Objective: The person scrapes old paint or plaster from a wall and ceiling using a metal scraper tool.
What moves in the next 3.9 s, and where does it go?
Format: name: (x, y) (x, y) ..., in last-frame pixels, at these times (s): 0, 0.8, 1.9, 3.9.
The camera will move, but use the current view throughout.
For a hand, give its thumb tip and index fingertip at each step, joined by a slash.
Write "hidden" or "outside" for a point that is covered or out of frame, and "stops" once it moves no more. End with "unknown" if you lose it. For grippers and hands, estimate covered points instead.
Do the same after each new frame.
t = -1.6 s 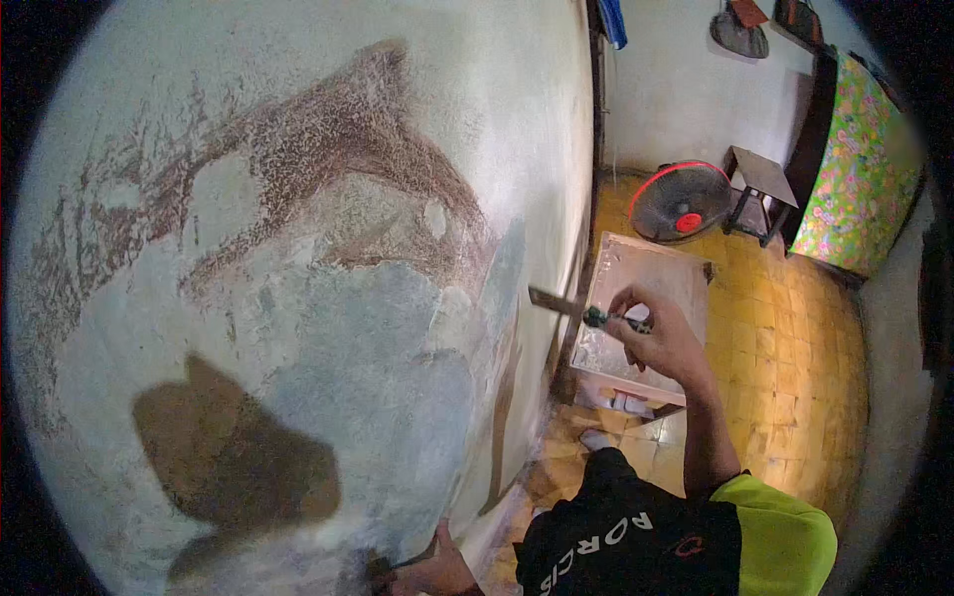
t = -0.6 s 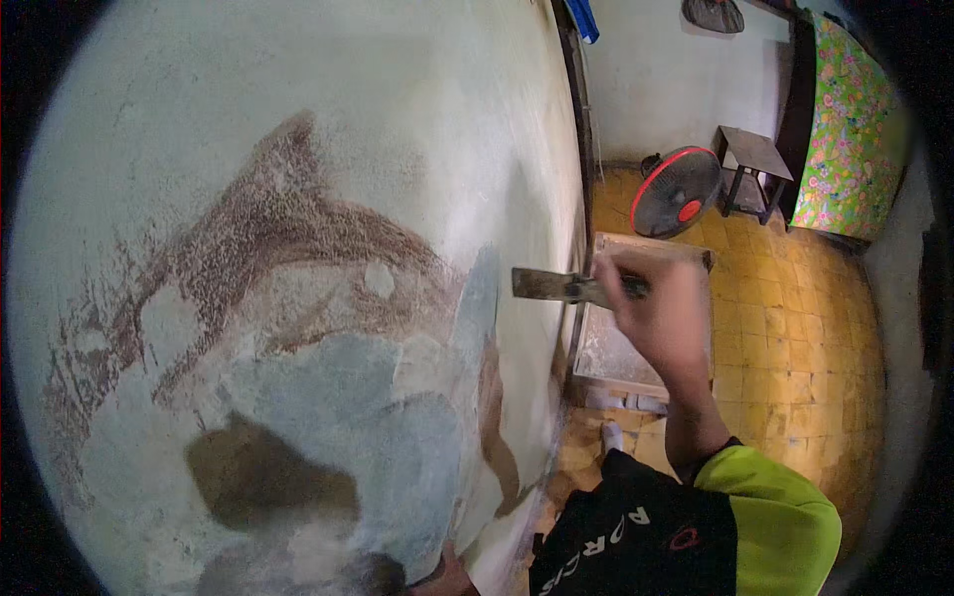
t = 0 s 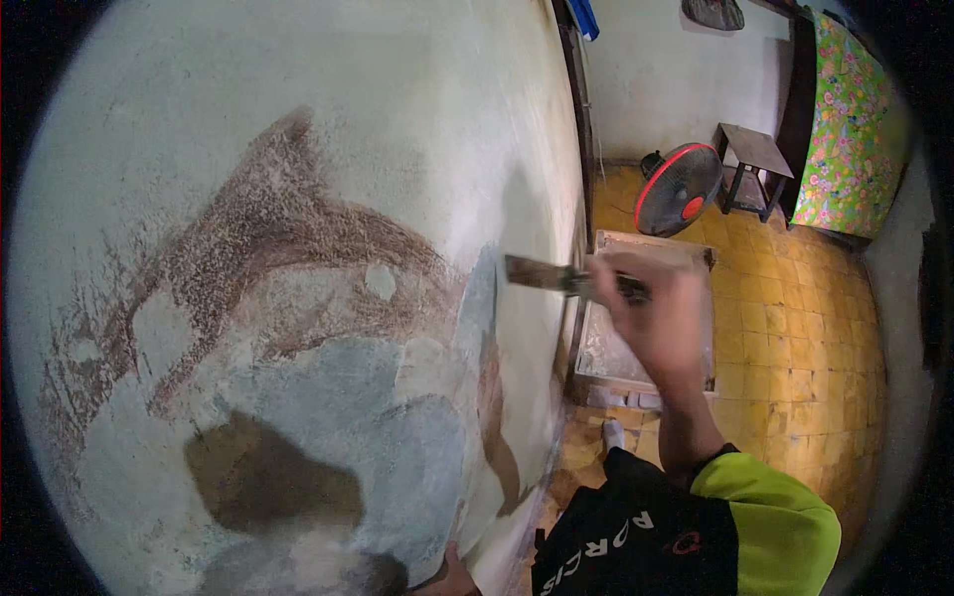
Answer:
metal scraper with dark handle: (574, 280) (614, 336) (556, 293) (550, 333)
left hand: (411, 523)/(351, 545) (443, 554)/(393, 578) (435, 479)/(404, 490) (631, 473)/(609, 458)
right hand: (601, 264)/(604, 265) (594, 325)/(611, 320) (574, 300)/(581, 313) (559, 354)/(594, 343)

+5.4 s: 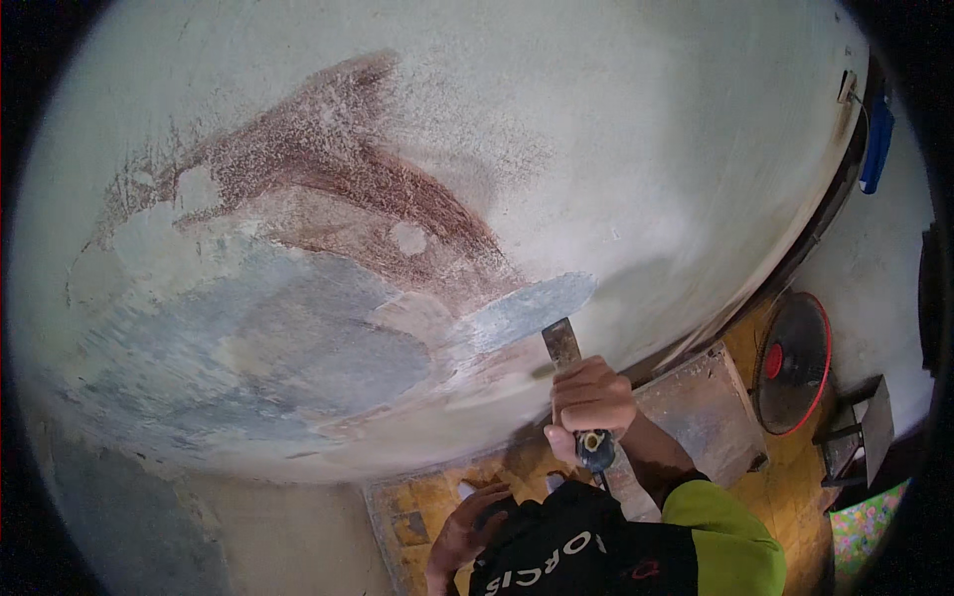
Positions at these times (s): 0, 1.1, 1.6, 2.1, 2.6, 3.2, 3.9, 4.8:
metal scraper with dark handle: (572, 378) (545, 506) (546, 532) (591, 438) (541, 387) (533, 435) (550, 458) (566, 407)
left hand: (507, 516)/(507, 492) (516, 565)/(520, 545) (512, 585)/(508, 566) (509, 540)/(500, 523) (518, 516)/(507, 499) (511, 525)/(503, 509) (494, 570)/(488, 559) (488, 545)/(478, 530)
right hand: (558, 412)/(596, 429) (521, 519)/(544, 510) (531, 559)/(548, 555) (572, 464)/(585, 457) (597, 496)/(578, 457) (501, 457)/(524, 444) (522, 470)/(535, 474) (548, 467)/(584, 458)

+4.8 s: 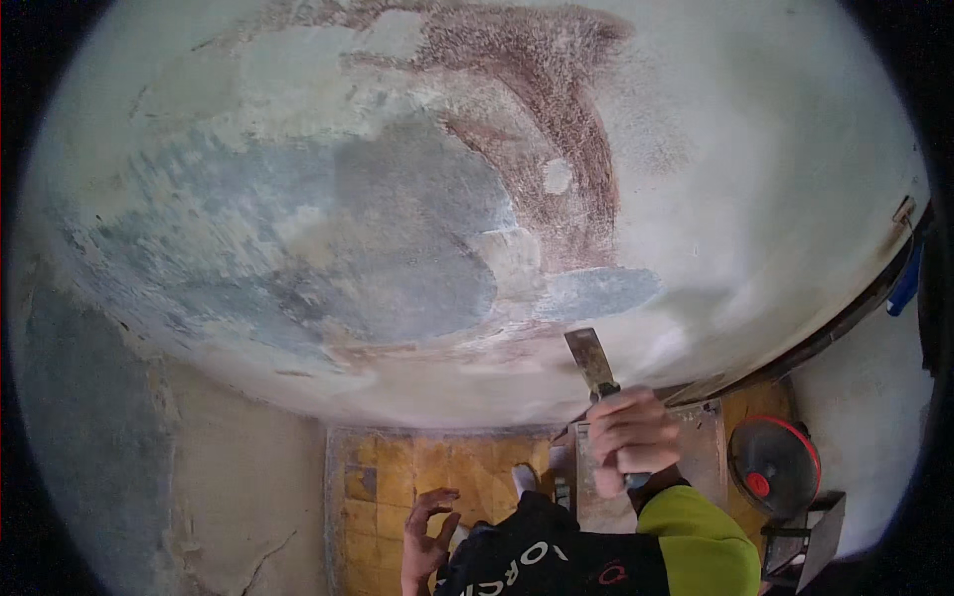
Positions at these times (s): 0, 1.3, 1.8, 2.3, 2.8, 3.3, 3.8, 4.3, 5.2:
metal scraper with dark handle: (605, 392) (615, 379) (591, 367) (595, 386) (607, 398) (587, 372) (593, 357) (510, 460) (579, 389)
left hand: (456, 518)/(452, 501) (465, 515)/(464, 496) (461, 518)/(460, 500) (452, 520)/(450, 502) (453, 519)/(455, 508) (447, 519)/(450, 512) (432, 531)/(434, 524) (394, 551)/(397, 543) (422, 523)/(422, 516)
right hand: (572, 445)/(606, 447) (601, 432)/(627, 437) (579, 409)/(604, 422) (584, 436)/(611, 450) (580, 423)/(603, 429) (579, 426)/(608, 436) (588, 366)/(594, 381) (491, 468)/(501, 458) (547, 419)/(576, 429)

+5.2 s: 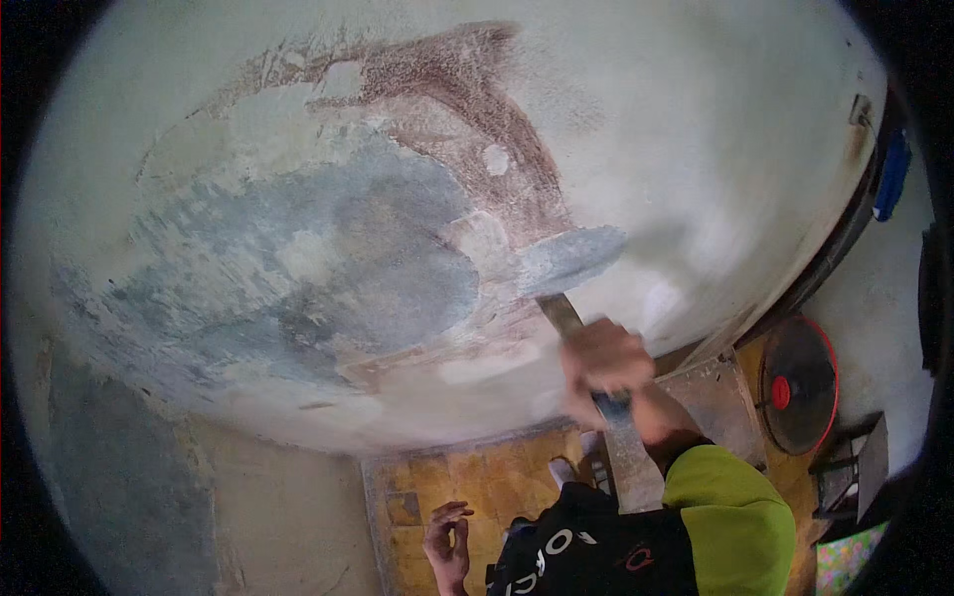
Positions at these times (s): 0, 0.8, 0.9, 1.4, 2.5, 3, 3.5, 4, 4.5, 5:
metal scraper with dark handle: (578, 344) (578, 371) (570, 329) (573, 321) (531, 452) (603, 436) (599, 332) (579, 323) (562, 340) (569, 345)
left hand: (465, 517)/(463, 510) (493, 499)/(493, 491) (495, 499)/(496, 490) (498, 498)/(498, 489) (429, 536)/(430, 537) (441, 527)/(437, 518) (426, 500)/(415, 487) (514, 438)/(509, 423) (501, 459)/(500, 447) (457, 474)/(446, 463)
right hand: (554, 377)/(585, 384) (548, 402)/(582, 400) (551, 370)/(586, 372) (565, 358)/(588, 370) (530, 465)/(532, 454) (629, 427)/(596, 443) (584, 369)/(586, 376) (576, 380)/(589, 389) (555, 381)/(561, 382) (549, 393)/(559, 374)

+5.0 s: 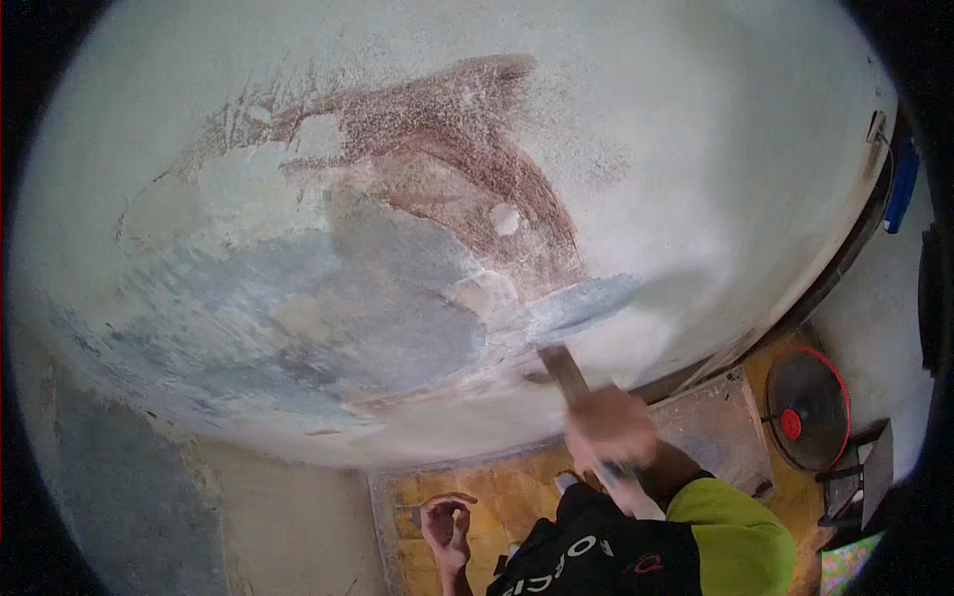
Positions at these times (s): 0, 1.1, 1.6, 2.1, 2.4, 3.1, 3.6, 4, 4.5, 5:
metal scraper with dark handle: (580, 399) (611, 376) (541, 490) (550, 531) (533, 532) (473, 579) outside outside (245, 573) (93, 510)
left hand: (466, 510)/(455, 499) (434, 576)/(426, 569) outside (517, 581)/(502, 560) (545, 546)/(524, 510) (511, 568)/(495, 557) outside outside (258, 589)/(259, 578) (92, 509)/(105, 512)
right hand: (558, 452)/(568, 425) (634, 364)/(614, 376) (529, 497)/(535, 491) (531, 539)/(536, 535) (519, 550)/(523, 531) (490, 574)/(478, 554) outside outside (218, 558)/(227, 561) unknown

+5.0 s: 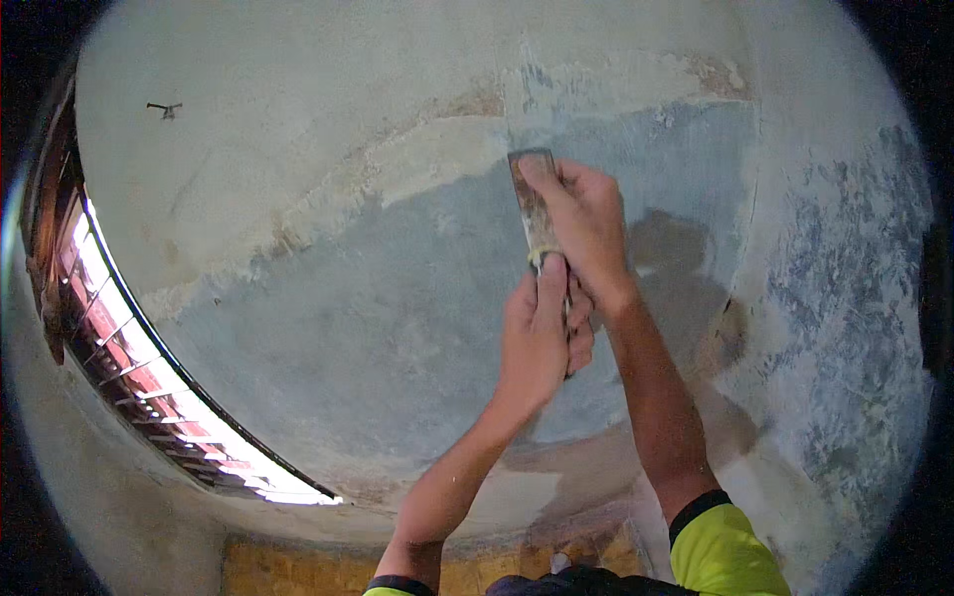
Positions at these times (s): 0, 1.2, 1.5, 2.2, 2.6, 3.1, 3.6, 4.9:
metal scraper with dark handle: (544, 256) (555, 225) (555, 215) (560, 200) (556, 210) (559, 178) (558, 199) (537, 157)
left hand: (553, 260)/(572, 303) (569, 220)/(578, 259) (572, 220)/(586, 255) (571, 210)/(587, 252) (571, 216)/(589, 241) (574, 194)/(586, 235) (571, 208)/(583, 234) (560, 168)/(571, 203)
right hand: (532, 168)/(527, 194) (527, 126)/(537, 155) (523, 126)/(535, 159) (524, 117)/(531, 142) (520, 116)/(530, 141) (522, 102)/(533, 129) (520, 107)/(532, 130) (516, 88)/(527, 114)

